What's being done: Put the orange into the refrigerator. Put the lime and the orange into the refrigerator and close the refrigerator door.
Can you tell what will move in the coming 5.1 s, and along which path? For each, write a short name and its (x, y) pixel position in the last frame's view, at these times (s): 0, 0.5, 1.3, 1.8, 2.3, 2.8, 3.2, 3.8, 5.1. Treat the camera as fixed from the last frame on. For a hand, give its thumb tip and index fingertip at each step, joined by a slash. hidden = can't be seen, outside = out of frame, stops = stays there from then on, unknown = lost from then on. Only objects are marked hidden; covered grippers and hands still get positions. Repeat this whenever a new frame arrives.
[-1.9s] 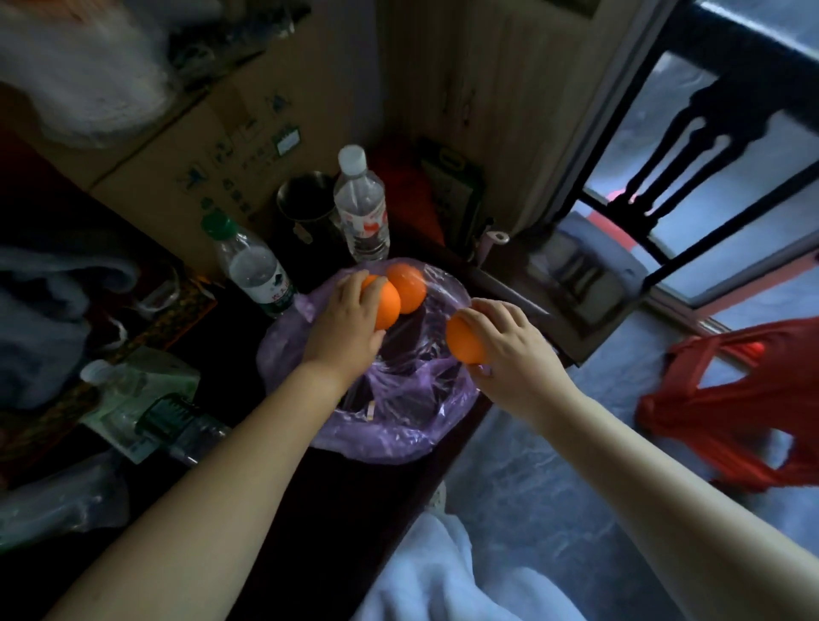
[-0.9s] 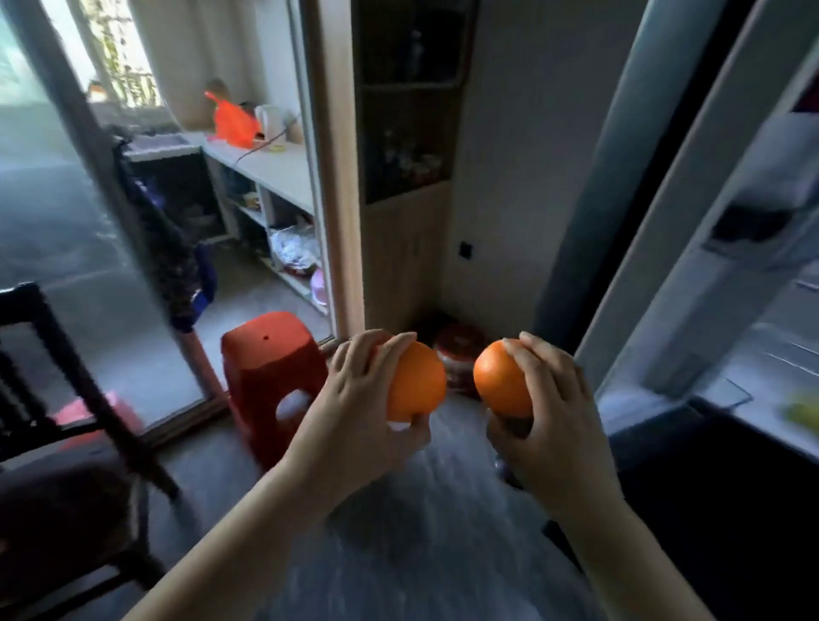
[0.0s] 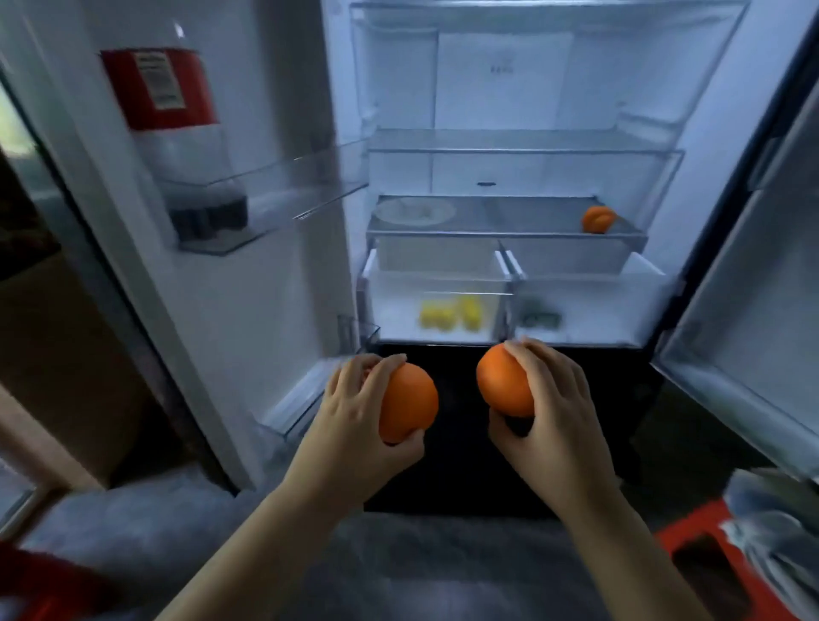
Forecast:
orange: (401, 401) (563, 335) (552, 216) (538, 207) (539, 205) (538, 205) (543, 203) (543, 203) hidden
orange: (512, 379) (653, 349) (598, 251) (569, 230) (560, 227) (562, 220) (563, 217) (563, 217) hidden
left hand: (426, 431)/(408, 353) (586, 361)/(569, 299) (563, 229)/(557, 200) (547, 215)/(532, 197) (547, 212)/(526, 199) (545, 215)/(523, 213) (536, 207)/(520, 195) (470, 225)/(448, 210) unknown
right hand: (489, 416)/(508, 347) (648, 371)/(674, 316) (592, 249)/(599, 218) (565, 226)/(570, 202) (568, 225)/(564, 201) (567, 214)/(567, 198) (554, 199)/(552, 184) (473, 217)/(462, 199) unknown

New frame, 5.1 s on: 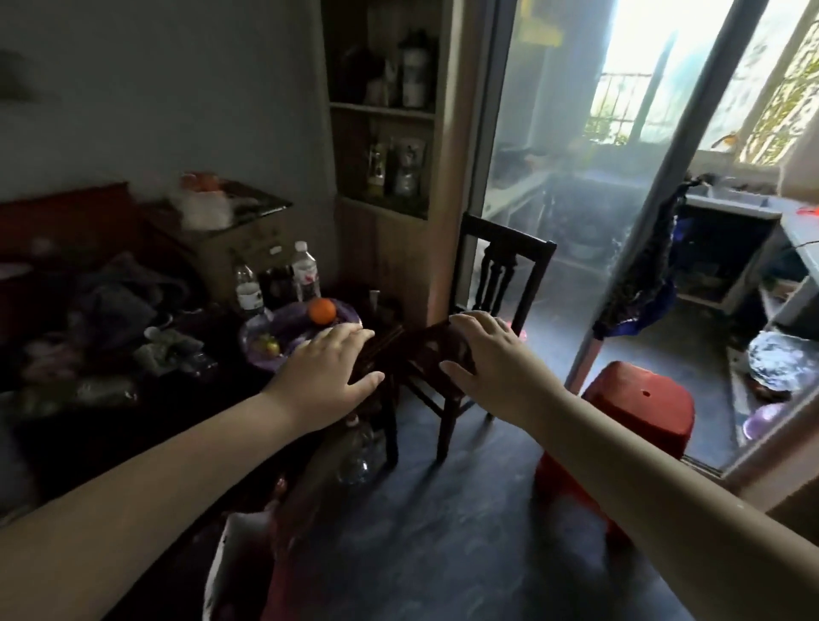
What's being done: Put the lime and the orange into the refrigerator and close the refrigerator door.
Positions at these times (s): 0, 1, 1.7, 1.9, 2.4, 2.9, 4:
orange: (321, 311) (321, 311) (314, 310) (315, 316) (315, 317) (312, 304) outside
green and red tomato-like fruit: (266, 346) (266, 346) (269, 339) (265, 347) (269, 351) (273, 306) outside
left hand: (384, 372)/(372, 328) (274, 331)/(261, 313) (279, 332)/(265, 323) (275, 343)/(262, 334) (280, 350)/(262, 335) (282, 313)/(273, 289) outside
right hand: (440, 359)/(452, 310) (320, 323)/(315, 299) (319, 313)/(304, 302) (326, 317)/(307, 310) (322, 318)/(302, 304) (305, 310)/(305, 284) outside

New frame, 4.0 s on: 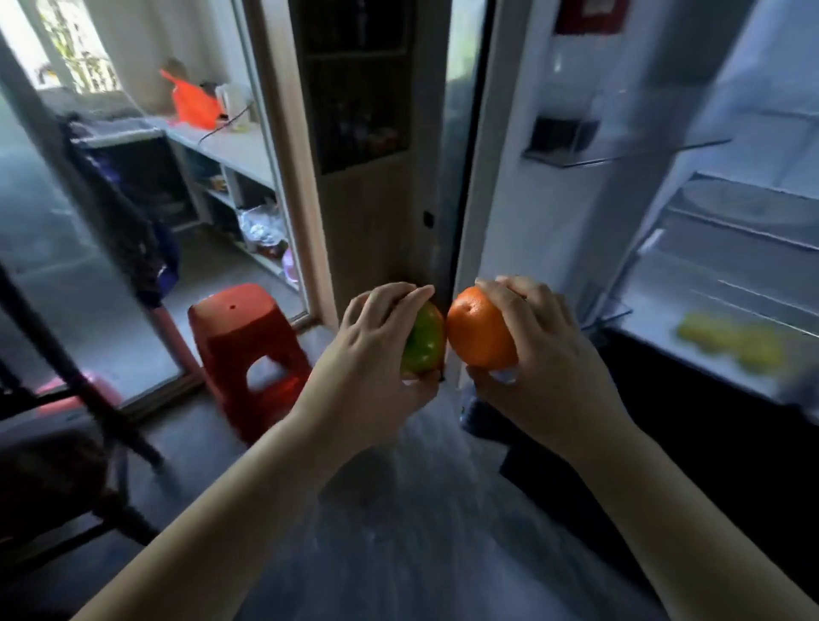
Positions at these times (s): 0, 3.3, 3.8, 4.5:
orange: (485, 328) outside outside outside
green and red tomato-like fruit: (417, 339) outside outside outside
left hand: (434, 375)/(427, 288) outside outside outside
right hand: (460, 376)/(484, 288) outside outside outside

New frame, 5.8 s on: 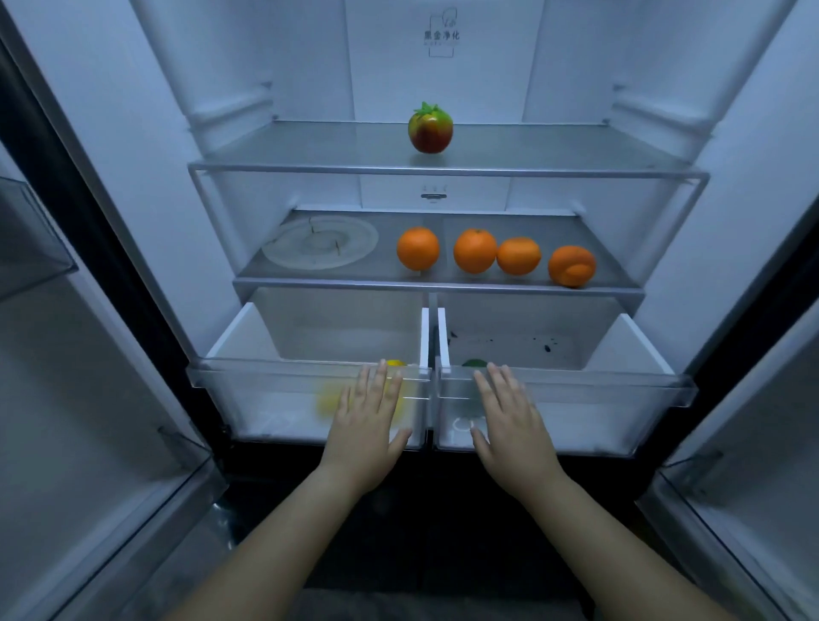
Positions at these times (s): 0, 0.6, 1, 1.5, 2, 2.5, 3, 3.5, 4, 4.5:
clear fridge drawer with lemons: (314, 399) (314, 399) (312, 398) (325, 376) (336, 350) (344, 329) (347, 327) (353, 335) stops
clear fridge drawer with limes: (558, 407) (553, 404) (550, 403) (547, 378) (542, 351) (533, 336) (536, 332) (535, 339) stops
left hand: (407, 427)/(392, 375) (398, 425)/(394, 375) (404, 409)/(399, 370) (408, 400)/(401, 345) (417, 364)/(400, 308) (412, 351)/(401, 294) (415, 344)/(402, 291) (398, 361)/(388, 313) (164, 593)/(149, 522) outside
right hand: (473, 433)/(482, 377) (460, 417)/(486, 373) (455, 411)/(485, 369) (451, 377)/(480, 338) (452, 362)/(474, 312) (470, 362)/(471, 305) (477, 357)/(473, 300) (453, 368)/(452, 319) (250, 516)/(239, 459) outside

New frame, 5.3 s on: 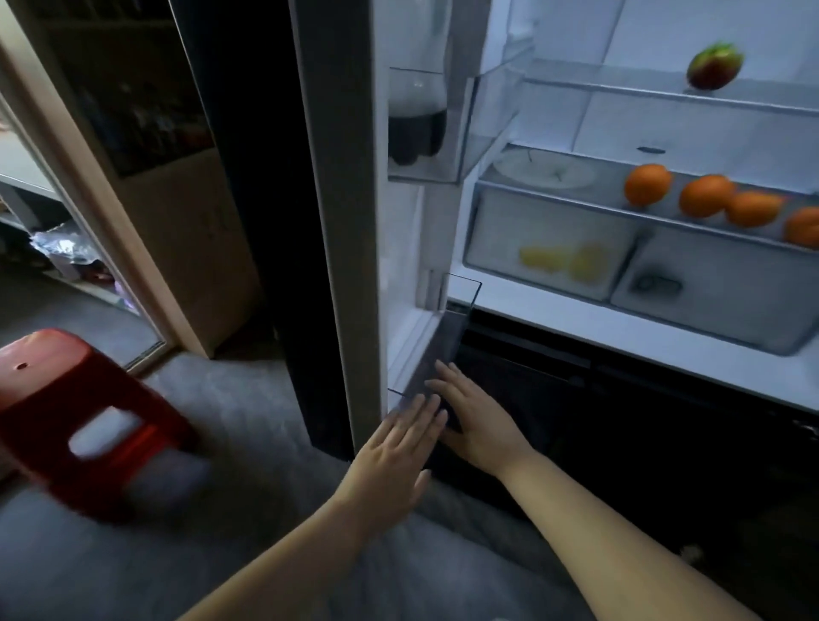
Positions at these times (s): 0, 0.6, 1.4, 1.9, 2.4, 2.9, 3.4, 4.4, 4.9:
dark fridge door with cola bottle: (384, 192) (486, 215) (594, 106) (619, 27) (609, 22) (646, 146) stops
left hand: (427, 472)/(433, 407) (449, 410)/(454, 354) (578, 322)/(608, 237) (631, 268)/(683, 181) (619, 253)/(670, 170) (658, 237)/(682, 177) outside outside outside
right hand: (428, 422)/(425, 379) (505, 413)/(512, 379) (599, 312)/(661, 249) (665, 259)/(712, 202) (663, 241)/(704, 195) (682, 275)/(707, 216) outside outside outside

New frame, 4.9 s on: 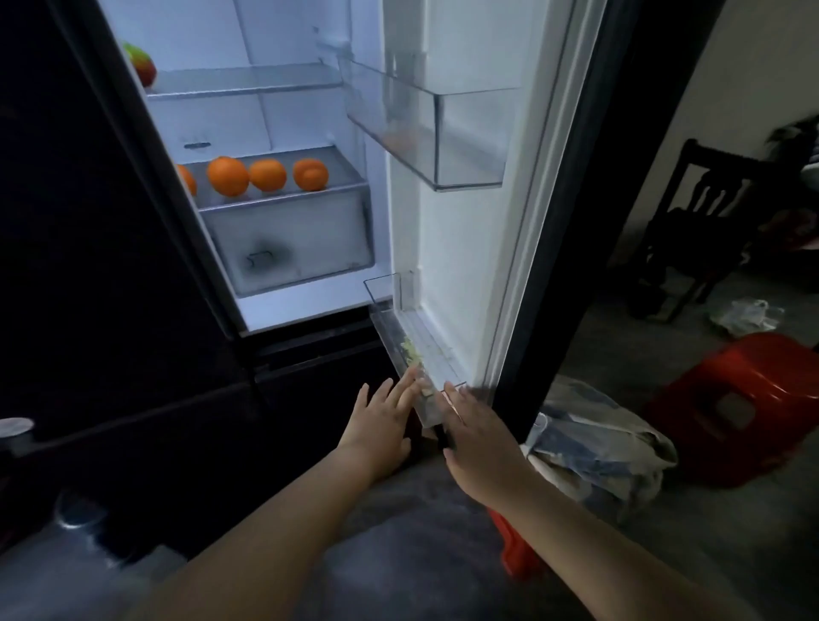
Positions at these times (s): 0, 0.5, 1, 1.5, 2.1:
dark fridge door with display panel: (493, 205) (407, 186) (337, 162) (294, 67) (291, 3)
left hand: (410, 435)/(419, 373) (306, 421)/(308, 355) (250, 327)/(220, 259) (173, 150)/(173, 68) (162, 130)/(146, 43)
right hand: (447, 455)/(438, 394) (373, 373)/(362, 314) (297, 336)/(270, 283) (210, 258)/(212, 176) (211, 155)/(225, 80)

